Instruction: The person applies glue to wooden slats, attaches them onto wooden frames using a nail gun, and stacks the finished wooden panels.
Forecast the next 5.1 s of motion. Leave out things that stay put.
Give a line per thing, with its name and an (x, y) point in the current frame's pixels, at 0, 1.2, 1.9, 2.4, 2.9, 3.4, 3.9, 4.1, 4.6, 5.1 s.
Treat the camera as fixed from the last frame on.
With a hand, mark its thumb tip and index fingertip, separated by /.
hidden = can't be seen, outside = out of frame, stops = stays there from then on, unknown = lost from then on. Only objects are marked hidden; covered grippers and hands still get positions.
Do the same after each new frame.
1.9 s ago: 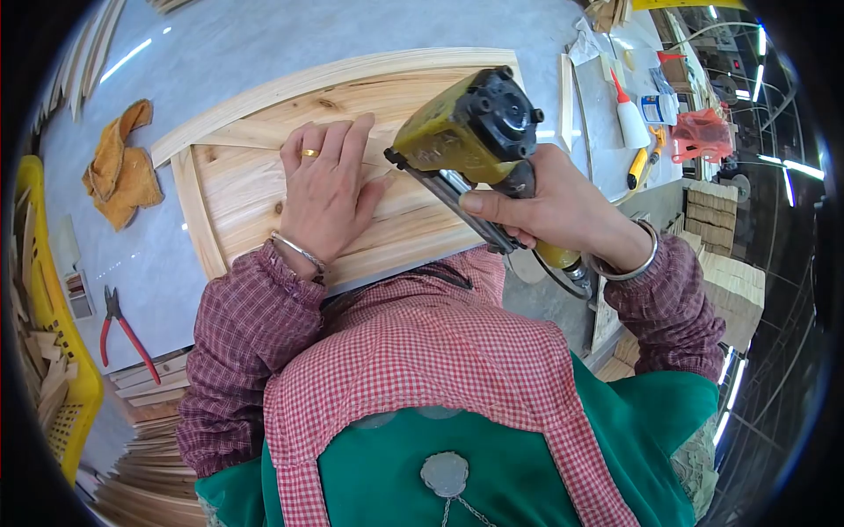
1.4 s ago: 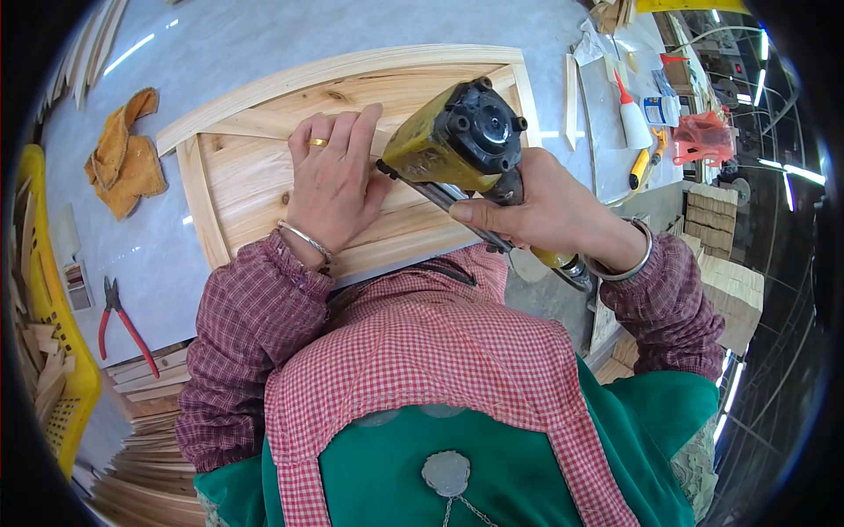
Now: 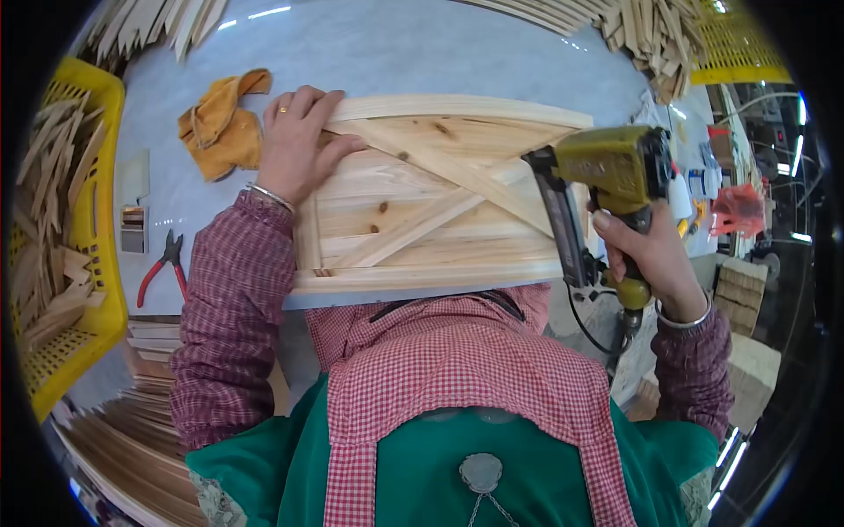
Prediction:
yellow pneumatic nail gun: (607, 191) (483, 229) (532, 235) (656, 219) (659, 201) hidden hidden hidden hidden (655, 203)
cross-braced wooden panel: (442, 191) (442, 191) (442, 191) (442, 191) (463, 201) (470, 181) (172, 515) outside (128, 506) hidden
arched wooden frame panel: hidden hidden hidden hidden outside outside outside outside (500, 91) (442, 178)
left hand: (357, 140)/(338, 91) (346, 280)/(326, 238) (322, 294)/(305, 264) (314, 196)/(304, 160) (409, 119)/(406, 93) (363, 157)/(330, 124) outside outside outside (144, 490)/(135, 488)
right hand: (596, 221)/(598, 219) (471, 288)/(469, 250) (516, 286)/(526, 269) (647, 232)/(663, 222) (648, 209)/(671, 201) (669, 80)/(687, 60) outside outside (654, 235)/(652, 209) (549, 280)/(542, 262)

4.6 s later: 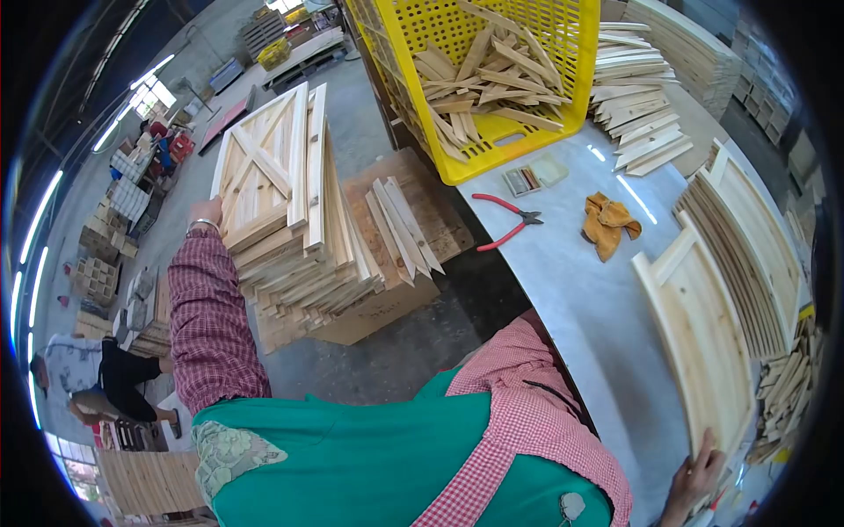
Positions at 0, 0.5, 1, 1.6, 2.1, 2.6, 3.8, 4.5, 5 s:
cross-braced wooden panel: (261, 165) (290, 140) (305, 148) stops
arched wooden frame panel: (699, 336) (637, 360) (636, 369) stops
long pointed wooden slat: hidden hidden hidden (655, 148) (618, 152) (660, 331) (666, 337) (709, 215) (686, 243)
white glue bottle with red nozzle: (706, 518) (706, 518) (706, 518) (706, 518) (706, 518) (706, 518) (706, 518) hidden (728, 433)
left hand: (219, 199)/(210, 208) (342, 190)/(331, 179) (557, 169)/(550, 157) (627, 168)/(619, 156) (598, 180)/(594, 168) (597, 306)/(619, 295) (633, 320)/(644, 310) (678, 256)/(683, 246) (691, 215)/(699, 230)
right hand: (698, 464)/(714, 428) (634, 442)/(647, 421) (708, 446)/(718, 440) (711, 491)/(716, 490) (710, 487)/(716, 485) (705, 493)/(711, 492) (729, 472)/(738, 469) unknown

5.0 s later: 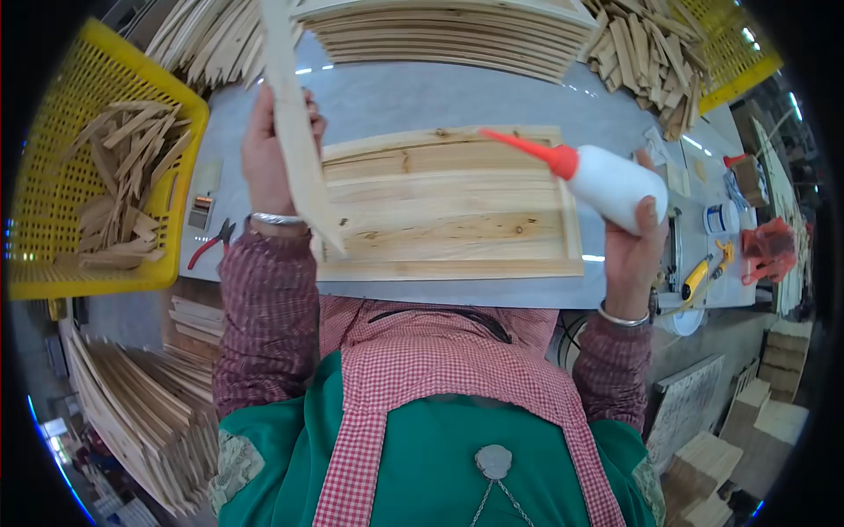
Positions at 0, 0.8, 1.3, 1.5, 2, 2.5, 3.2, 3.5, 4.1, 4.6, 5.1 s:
long pointed wooden slat: (290, 112) (305, 117) (327, 111) (337, 105) (355, 101) (375, 107) (445, 187) (451, 184) (438, 198) (438, 209) (446, 206)
white glue bottle with red nozzle: (607, 182) (483, 226) (476, 148) (486, 102) (522, 12) outside (597, 174) (596, 179) (603, 184) stops
left hand: (258, 89)/(290, 81) (255, 94)/(289, 89) (279, 105)/(313, 97) (285, 114)/(323, 98) (293, 147)/(335, 135) (304, 168)/(349, 149) (392, 219)/(401, 191) (418, 206)/(426, 182) (422, 213)/(422, 192) (429, 222)/(425, 201) (298, 197)/(288, 175)
right hand: (654, 196)/(643, 158) (497, 272)/(551, 161) (481, 185)/(558, 94) (492, 127)/(562, 57) (534, 15)/outside outside (630, 179)/(613, 169) (628, 185)/(610, 174) stops

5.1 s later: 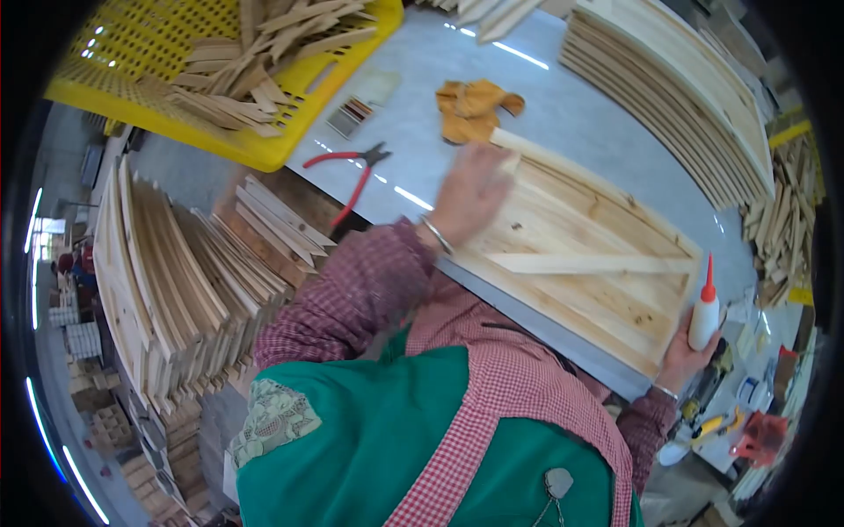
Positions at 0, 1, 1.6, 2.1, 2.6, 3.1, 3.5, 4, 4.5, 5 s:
short angled wooden slat: (336, 42) (350, 19) (478, 69) (590, 154) (606, 175) (616, 212) (617, 235) (570, 217) (565, 212) (562, 205)
white glue bottle with red nozzle: (704, 318) (704, 319) (707, 307) (706, 336) (698, 337) (728, 310) (744, 294) (684, 328) (679, 334) (679, 343)
left hand: (505, 183)/(506, 155) (338, 29)/(338, 24) (473, 20)/(515, 32) (611, 108)/(639, 121) (633, 121)/(661, 142) (652, 166)/(674, 189) (651, 216)/(658, 218) (579, 232)/(601, 226) (580, 234)/(593, 228) (583, 226)/(600, 220)
right hand: (718, 331)/(712, 311) (721, 330)/(711, 311) (725, 332)/(719, 307) (724, 380)/(746, 322) (712, 376)/(740, 327) (734, 344)/(765, 316) (756, 321)/(766, 304) (703, 344)/(695, 324) (698, 349)/(690, 328) unknown

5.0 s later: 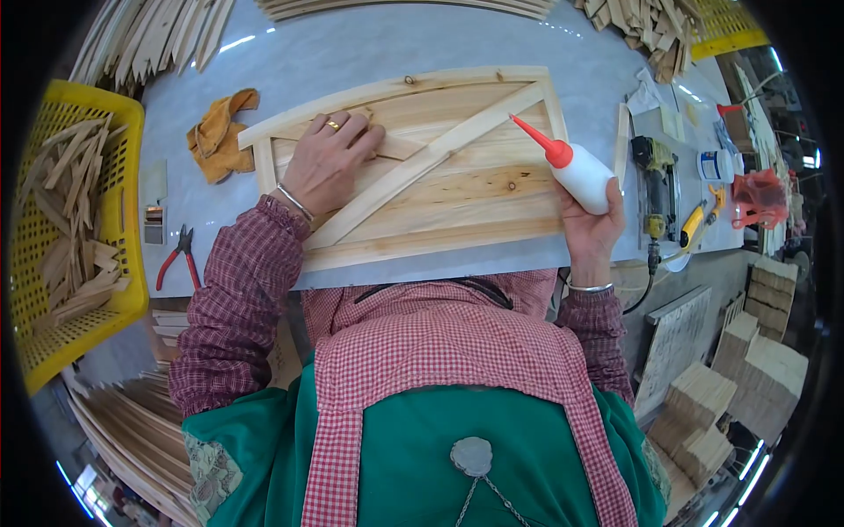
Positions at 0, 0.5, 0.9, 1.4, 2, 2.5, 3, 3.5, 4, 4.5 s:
short angled wooden slat: (356, 140) (344, 139) (335, 139) (323, 139) stops
short angled wooden slat: (621, 145) (621, 145) (621, 145) (615, 150) (601, 128) (592, 133) (588, 149) (577, 167) (544, 189) (526, 186)
white glue bottle with red nozzle: (580, 178) (582, 187) (644, 243) (638, 259) (658, 261) (647, 267) (667, 243) (688, 202) (688, 180) (680, 166)
left hand: (364, 153)/(376, 133) (369, 153)/(385, 130) (546, 131)/(551, 120) (618, 160)/(598, 133) (587, 110)/(597, 130) (574, 113)/(597, 132) (567, 133)/(587, 152) (558, 163)/(566, 176) (509, 199)/(528, 178) (492, 188)/(513, 170)

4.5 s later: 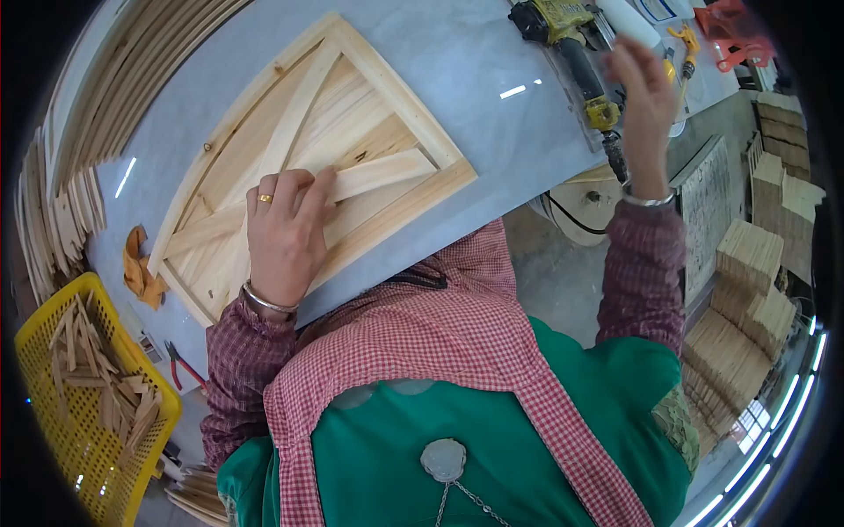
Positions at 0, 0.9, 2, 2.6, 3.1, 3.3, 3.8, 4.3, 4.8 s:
yellow pneumatic nail gun: (574, 53) (574, 53) (574, 53) (574, 53) (574, 48) (597, 84) (494, 191) (356, 194) (282, 192)
short angled wooden slat: (363, 178) (351, 179) (317, 191) stops
left hand: (324, 208)/(331, 174) (325, 194)/(331, 166) (259, 223)/(240, 203) stops
right hand: (620, 54)/(618, 37) (431, 158)/(453, 139) (431, 164)/(452, 137) (483, 101)/(500, 74) (574, 67)/(599, 43) (587, 115)/(605, 106) (481, 232)/(502, 224) (358, 253)/(376, 207) (295, 251)/(316, 204)

